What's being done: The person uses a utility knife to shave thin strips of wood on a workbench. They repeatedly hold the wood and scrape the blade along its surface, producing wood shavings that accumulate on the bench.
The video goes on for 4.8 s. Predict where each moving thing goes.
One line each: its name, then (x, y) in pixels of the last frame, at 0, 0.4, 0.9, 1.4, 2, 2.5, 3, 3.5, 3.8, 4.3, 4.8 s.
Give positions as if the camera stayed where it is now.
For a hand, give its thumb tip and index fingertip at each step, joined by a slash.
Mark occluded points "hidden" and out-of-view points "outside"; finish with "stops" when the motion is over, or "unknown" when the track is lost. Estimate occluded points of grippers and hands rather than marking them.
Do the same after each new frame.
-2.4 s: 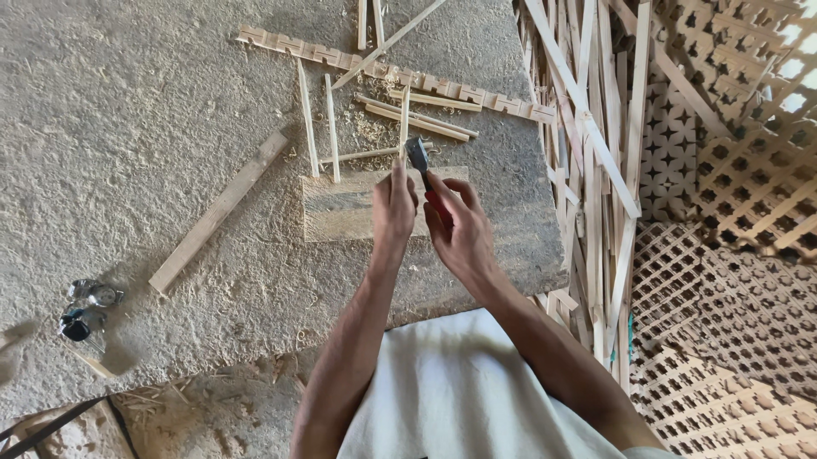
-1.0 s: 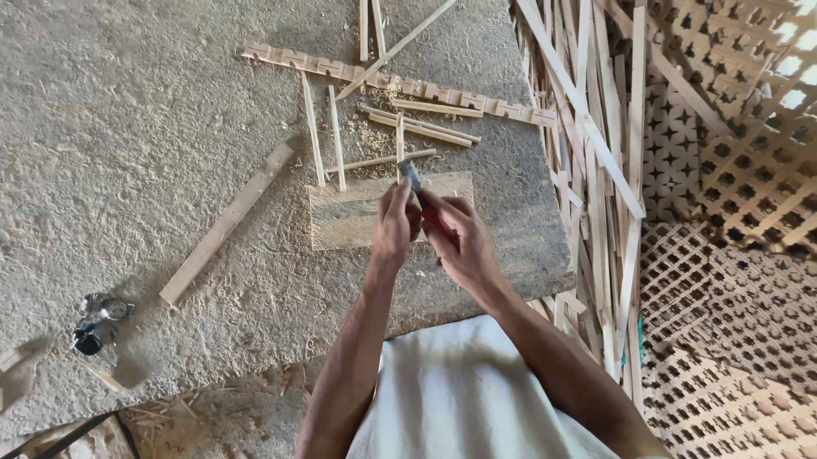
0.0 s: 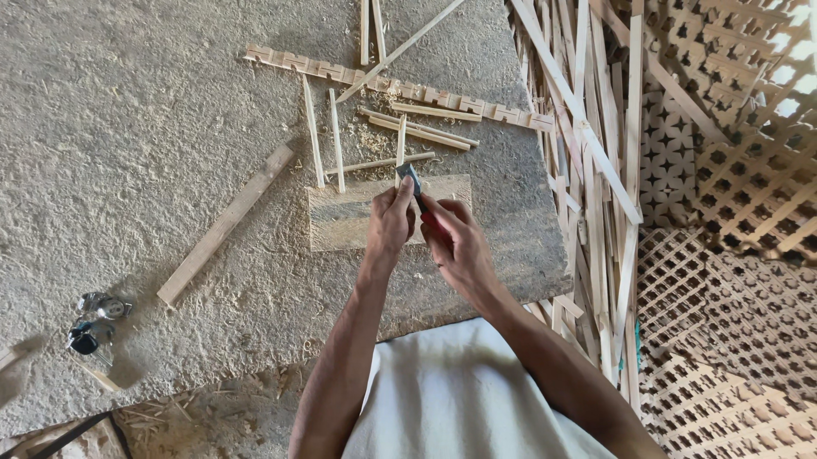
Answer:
red-handled utility knife: (425, 214) (428, 210) (430, 202) (432, 204) (438, 204) (434, 221) (430, 222) (427, 216) (425, 224) (424, 221) (426, 214)
right hand: (426, 228)/(424, 196) (428, 223)/(424, 190) (430, 216)/(427, 184) (434, 219)/(430, 186) (440, 220)/(438, 186) (439, 236)/(436, 201) (431, 234)/(427, 203) (427, 228)/(425, 195) (428, 239)/(424, 206) (423, 232)/(419, 202) (426, 228)/(423, 197)

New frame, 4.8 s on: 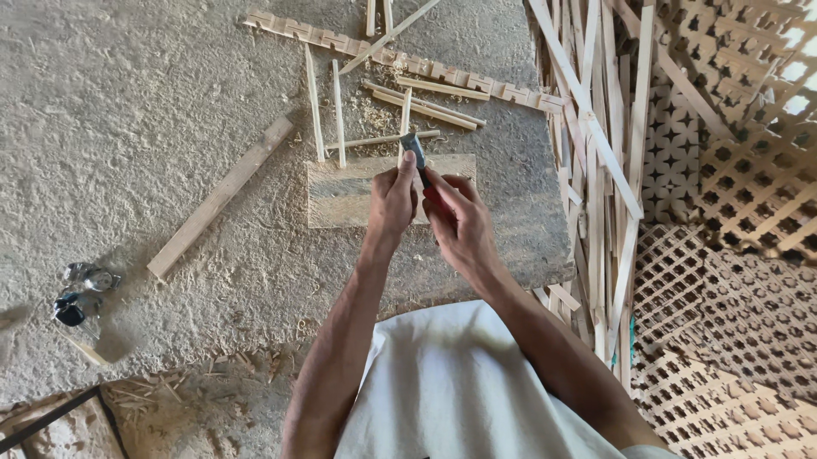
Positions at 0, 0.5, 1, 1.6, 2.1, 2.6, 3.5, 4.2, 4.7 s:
red-handled utility knife: (429, 189) (427, 185) (427, 193) (425, 191) (431, 188) (438, 194) (445, 186) stops
thin wooden strip: (403, 135) (401, 135) (402, 137) (401, 143) (403, 143) (410, 138) (423, 145) (420, 143) (424, 152)
left hand: (408, 155)/(414, 195) (407, 153)/(411, 201) (406, 154)/(414, 194) (409, 160)/(406, 208) (398, 155)/(414, 185) (406, 158)/(425, 170) (434, 162)/(426, 198) (423, 160)/(428, 191) (433, 164)/(430, 203)
right hand: (429, 203)/(426, 170) (427, 201)/(425, 167) (426, 206)/(425, 174) (424, 204)/(422, 171) (432, 200)/(433, 169) (433, 199)/(440, 167) (442, 196)/(445, 163) stops

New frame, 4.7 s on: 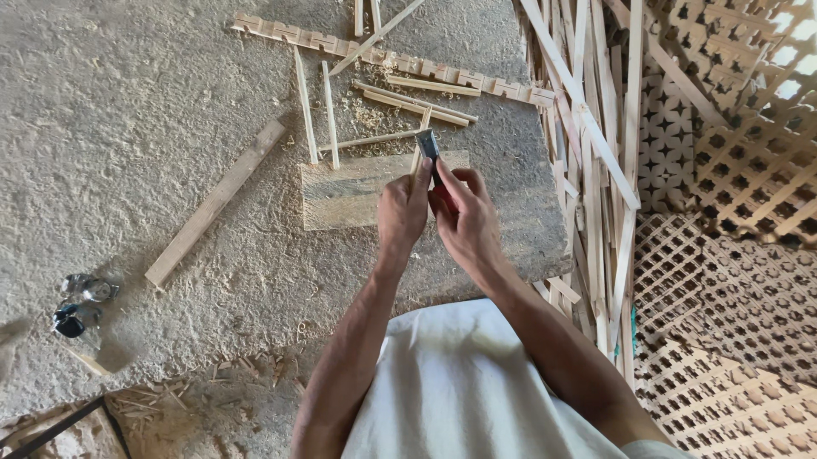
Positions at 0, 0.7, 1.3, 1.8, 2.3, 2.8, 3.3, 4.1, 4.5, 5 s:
red-handled utility knife: (439, 185) (439, 204) (432, 200) (435, 193) (430, 203) (426, 199) (424, 199) (426, 199) (425, 195) (424, 192)
thin wooden strip: (417, 152) (406, 152) (409, 148) (410, 150) (404, 142) (405, 137) (405, 135) (404, 137) (402, 137) (399, 142)
left hand: (427, 163)/(426, 202) (403, 167)/(418, 193) (413, 168)/(420, 197) (415, 164)/(423, 200) (411, 162)/(414, 183) (409, 157)/(411, 180) (406, 159)/(410, 183) (406, 158)/(412, 186) (407, 158)/(412, 192) (406, 157)/(408, 203)
right hand: (440, 199)/(440, 162) (432, 209)/(435, 175) (427, 207)/(428, 175) (433, 203)/(432, 169) (428, 210)/(425, 179) (423, 208)/(421, 173) stops

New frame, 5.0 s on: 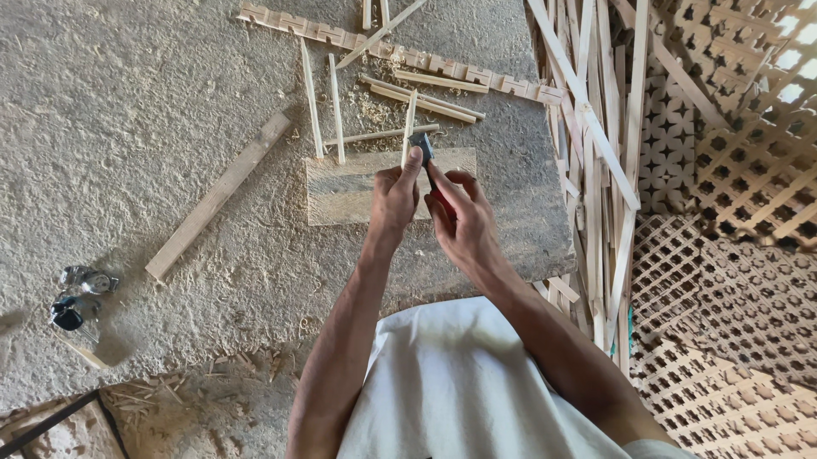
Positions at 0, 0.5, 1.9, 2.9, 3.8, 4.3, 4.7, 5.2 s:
thin wooden strip: (407, 138) (407, 136) (389, 146) (394, 137) (393, 136) (400, 137) stops
left hand: (415, 154)/(415, 199) (412, 155)/(419, 187) (383, 163)/(396, 191) (396, 152)/(403, 183) (396, 149)/(408, 179) (406, 151)/(413, 181) (406, 148)/(417, 195) (400, 152)/(418, 168)
right hand: (433, 202)/(429, 166) (430, 202)/(423, 166) (429, 215)/(430, 179) (417, 201)/(417, 171) (419, 199)/(418, 167) (424, 199)/(422, 169) (429, 191)/(426, 157) (439, 188)/(441, 154)

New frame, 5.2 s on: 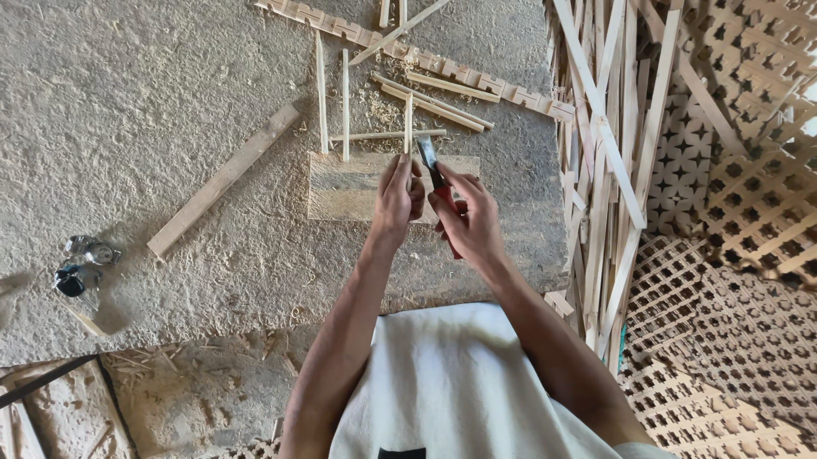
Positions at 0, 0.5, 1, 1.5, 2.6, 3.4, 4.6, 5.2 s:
red-handled utility knife: (442, 193) (436, 198) (438, 193) (440, 199) (441, 194) (455, 175) (490, 220) (447, 211)
thin wooden strip: (408, 143) (413, 139) (416, 141) (417, 141) (418, 140) (430, 148) (414, 160) (417, 154)
left hand: (403, 158)/(419, 174) (414, 155)/(424, 179) (423, 158)/(426, 192) (419, 164)/(428, 184) (425, 157)/(430, 187) (431, 159)/(436, 195) (419, 186)/(403, 158) (410, 175)/(405, 170)
right hand: (437, 197)/(442, 164) (433, 206)/(433, 175) (438, 205)/(435, 169) (438, 209)/(438, 178) (435, 202)/(437, 169) (451, 183)/(456, 151) (481, 222)/(491, 193) (439, 219)/(443, 186)

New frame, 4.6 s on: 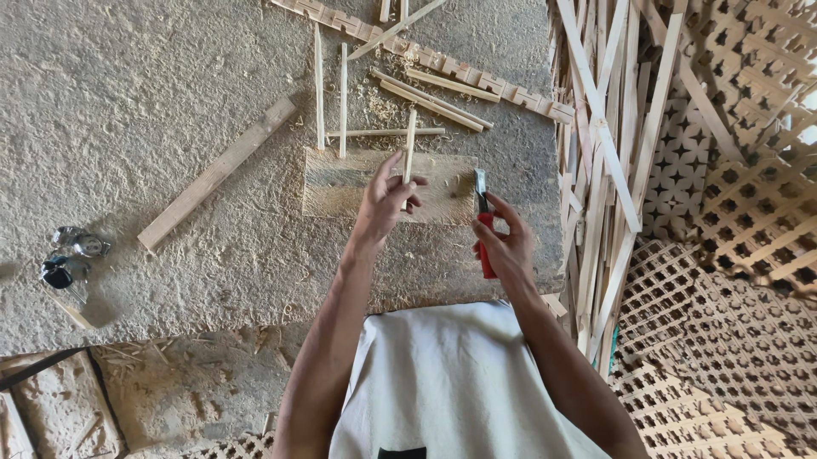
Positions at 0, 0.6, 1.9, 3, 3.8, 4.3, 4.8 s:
red-handled utility knife: (485, 221) (442, 211) (440, 202) (430, 196) (423, 194) stops
thin wooden strip: (410, 158) (413, 152) (409, 145) (410, 121) (407, 119) stops
left hand: (415, 185)/(399, 155) (405, 173)/(401, 168) (407, 169)/(413, 166) (396, 151)/(413, 156) (397, 142)/(405, 164) (401, 147)/(408, 181) (401, 145)/(408, 188)
right hand: (476, 223)/(487, 194) (434, 219)/(439, 185) (431, 207)/(435, 175) (423, 208)/(427, 169) (422, 206)/(423, 167) stops

